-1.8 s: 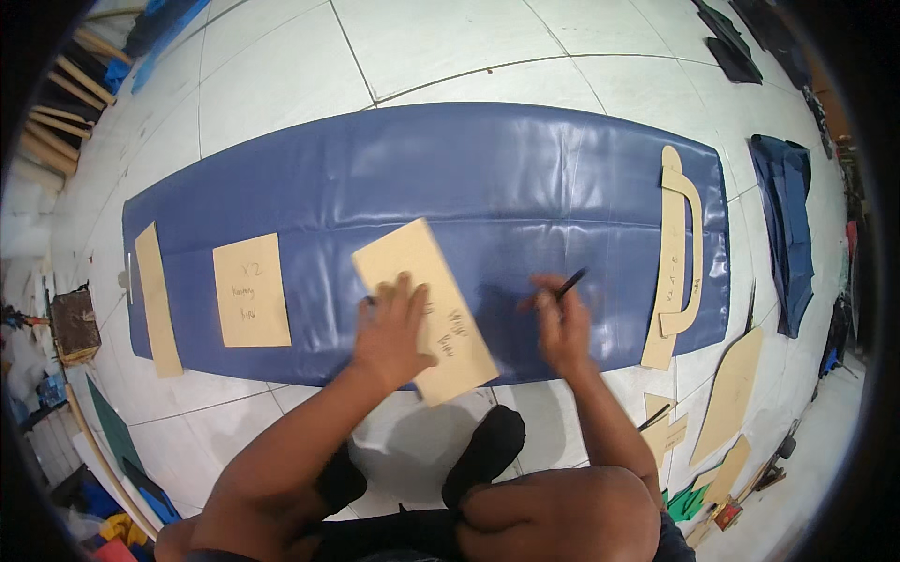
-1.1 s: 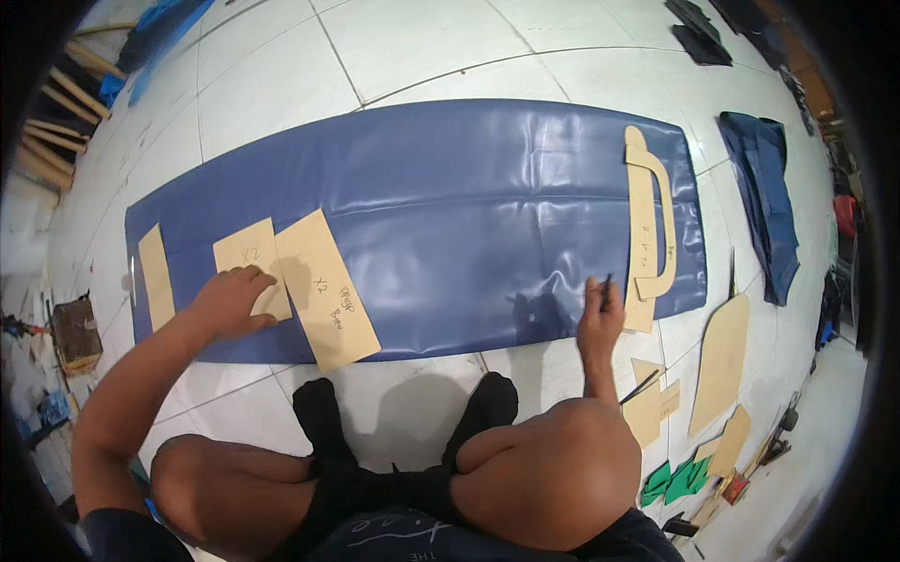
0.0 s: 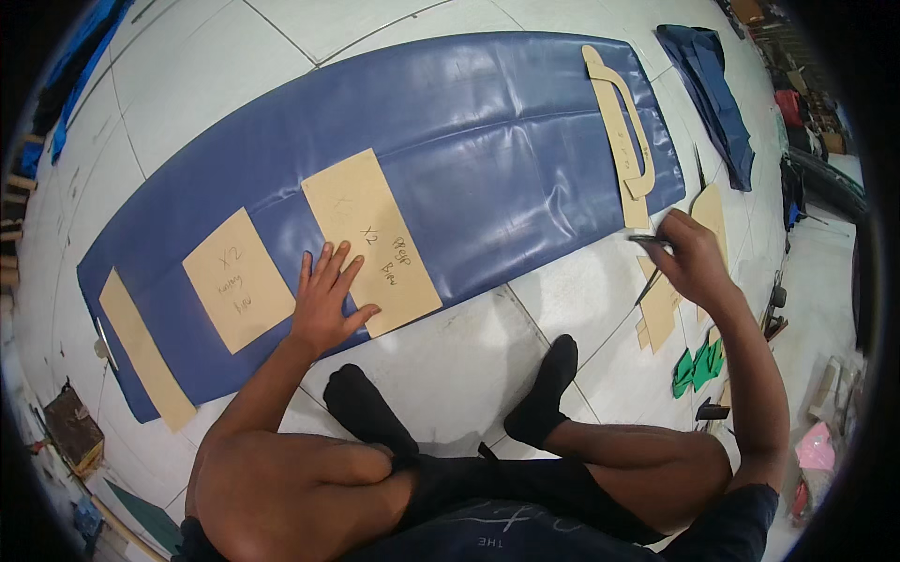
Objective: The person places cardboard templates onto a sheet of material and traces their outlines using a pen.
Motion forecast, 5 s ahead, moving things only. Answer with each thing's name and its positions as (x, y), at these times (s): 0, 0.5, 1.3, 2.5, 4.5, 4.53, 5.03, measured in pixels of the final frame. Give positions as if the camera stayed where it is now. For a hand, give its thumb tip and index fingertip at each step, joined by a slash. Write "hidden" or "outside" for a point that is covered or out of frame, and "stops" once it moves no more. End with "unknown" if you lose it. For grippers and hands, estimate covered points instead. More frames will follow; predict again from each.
black pen: (652, 240) (468, 267) (488, 247) (448, 270) (393, 240) stops
squarish cardboard template: (238, 280) (238, 280) (238, 280) (238, 280) (205, 312) stops
left hand: (371, 311)/(358, 261) (387, 305)/(371, 257) (378, 300)/(365, 253) (381, 303)/(365, 254) (293, 281)/(272, 242) (315, 269)/(300, 226) (379, 264)/(370, 192)
right hand: (646, 243)/(661, 239) (456, 270)/(474, 262) (478, 252)/(487, 242) (443, 297)/(451, 264) (419, 271)/(382, 218) stops

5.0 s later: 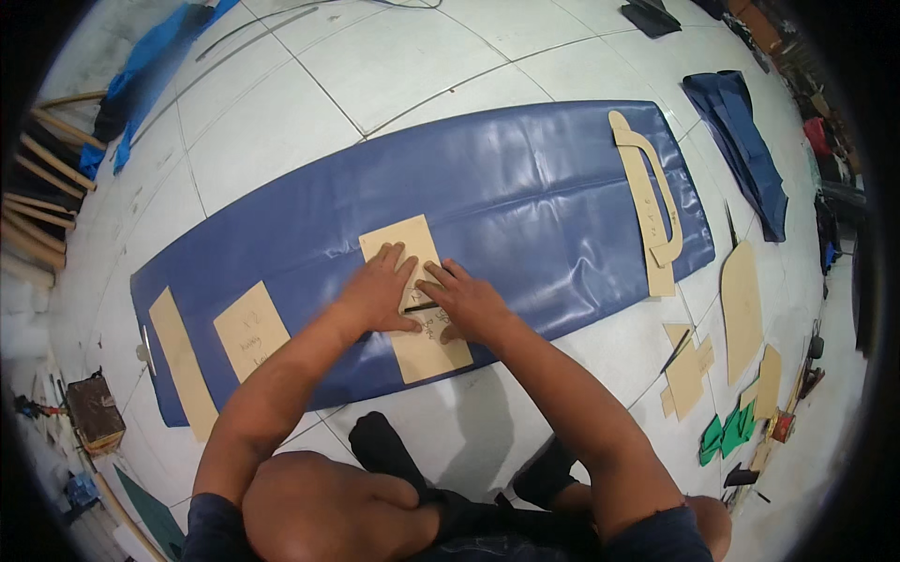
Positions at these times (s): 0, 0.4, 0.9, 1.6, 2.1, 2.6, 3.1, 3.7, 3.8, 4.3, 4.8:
black pen: (426, 305) (541, 283) (539, 300) (468, 338) (433, 228) (397, 228) (441, 214) (458, 209) (463, 208) (397, 228) (399, 230)
left hand: (413, 325)/(410, 259) (415, 338)/(414, 263) (407, 333)/(409, 257) (412, 335)/(418, 258) (420, 341)/(427, 266) (427, 339)/(432, 278) (428, 335)/(430, 270) (424, 336)/(432, 265) (425, 336)/(434, 264) (428, 327)/(423, 270) (434, 309)/(430, 261)
right hand: (449, 336)/(421, 284) (527, 296)/(536, 289) (522, 315)/(533, 317) (467, 364)/(480, 348) (412, 231)/(416, 226) (381, 236)/(386, 232) (423, 220)/(429, 215) (441, 214)/(444, 216) (444, 213)/(448, 215) (383, 234)/(388, 228) (385, 237)/(389, 231)

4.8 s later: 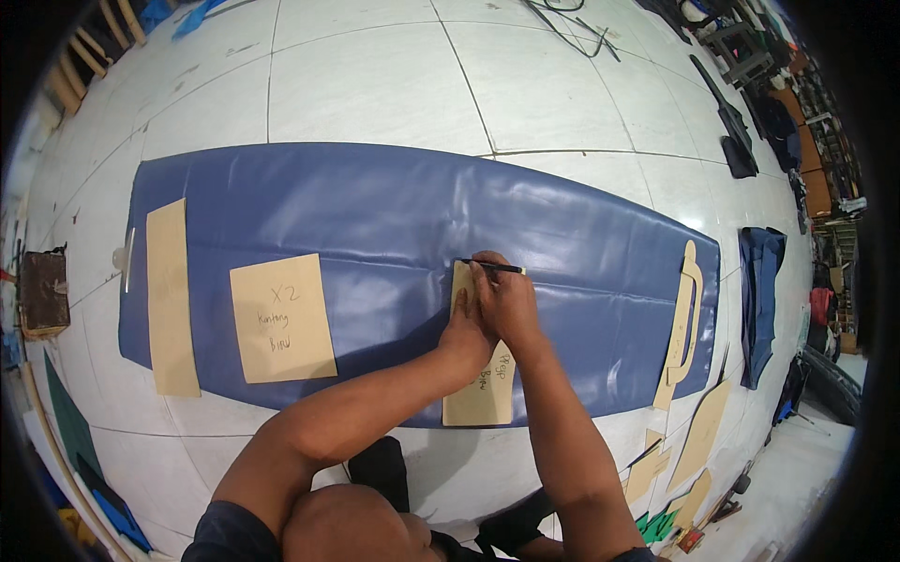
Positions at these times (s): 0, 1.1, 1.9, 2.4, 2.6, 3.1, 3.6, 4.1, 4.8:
black pen: (492, 266) (482, 268) (479, 273) (470, 347) (471, 319) (460, 357) (468, 340) (490, 401) (467, 410)
left hand: (484, 352)/(498, 304) (495, 331)/(500, 307) (494, 378)/(486, 356) (483, 401)/(481, 381) (480, 400)/(479, 370) (484, 398)/(483, 378) (478, 399)/(479, 377) (475, 368)/(467, 360) (475, 376)/(468, 366)
right hand: (476, 267)/(479, 260) (469, 279)/(473, 269) (463, 284)/(465, 277) (461, 351)/(461, 342) (460, 332)/(466, 329) (452, 367)/(464, 365) (455, 354)/(460, 345) (473, 404)/(473, 395) (451, 413)/(452, 406)

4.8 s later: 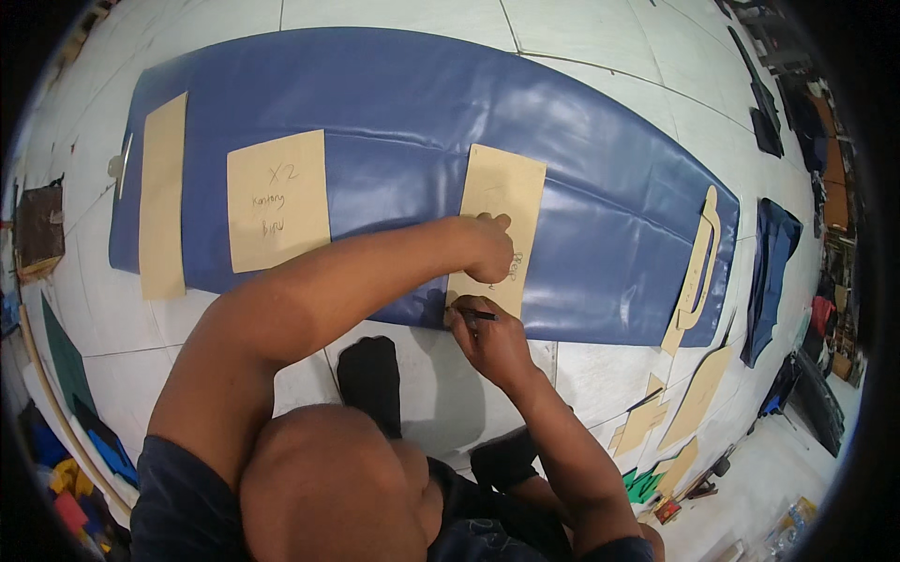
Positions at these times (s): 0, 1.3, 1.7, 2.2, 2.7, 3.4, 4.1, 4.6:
black pen: (472, 313) (487, 341) (477, 335) (523, 335) (476, 332) (507, 333) (543, 334) (544, 334)
left hand: (483, 278)/(475, 269) (466, 286)/(488, 267) (466, 285)/(490, 265) (468, 284)/(491, 263) (470, 282)/(488, 264) (477, 306)/(505, 271) stops
right hand: (455, 315)/(456, 307) (467, 343)/(467, 330) (461, 337)/(462, 325) (500, 339)/(503, 329) (461, 336)/(458, 324) (489, 337)/(491, 327) (524, 336)/(525, 329) (527, 337)/(530, 329)

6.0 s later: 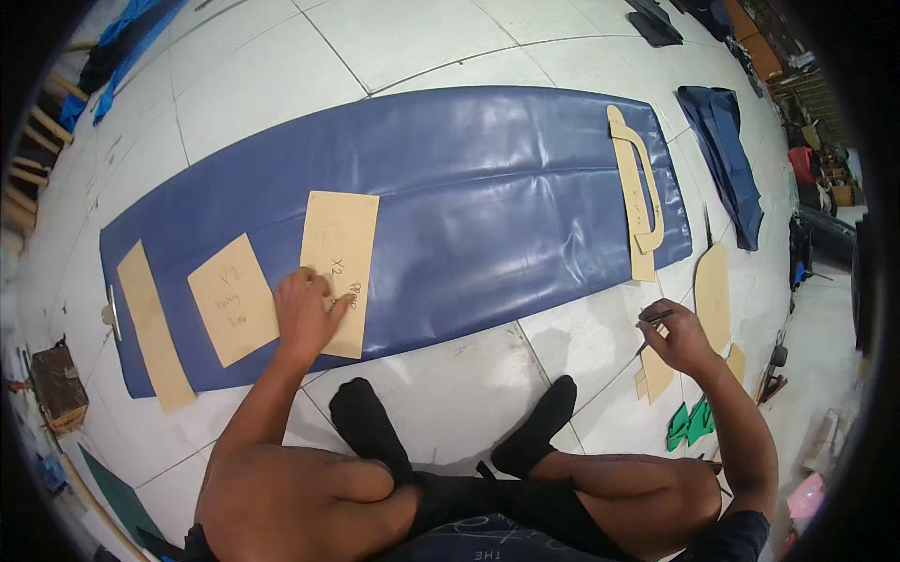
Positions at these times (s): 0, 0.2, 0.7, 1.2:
large rectangular cardboard template: (335, 274) (326, 276) (305, 279) (303, 277)
black pen: (655, 316) (640, 299) (574, 289) (588, 301)
left hand: (350, 308)/(325, 286) (322, 299)/(281, 261) (308, 298)/(268, 273) (307, 297)/(264, 270)
right hand: (643, 325)/(646, 323) (627, 308)/(628, 307) (560, 300)/(562, 299) (577, 313)/(577, 309)

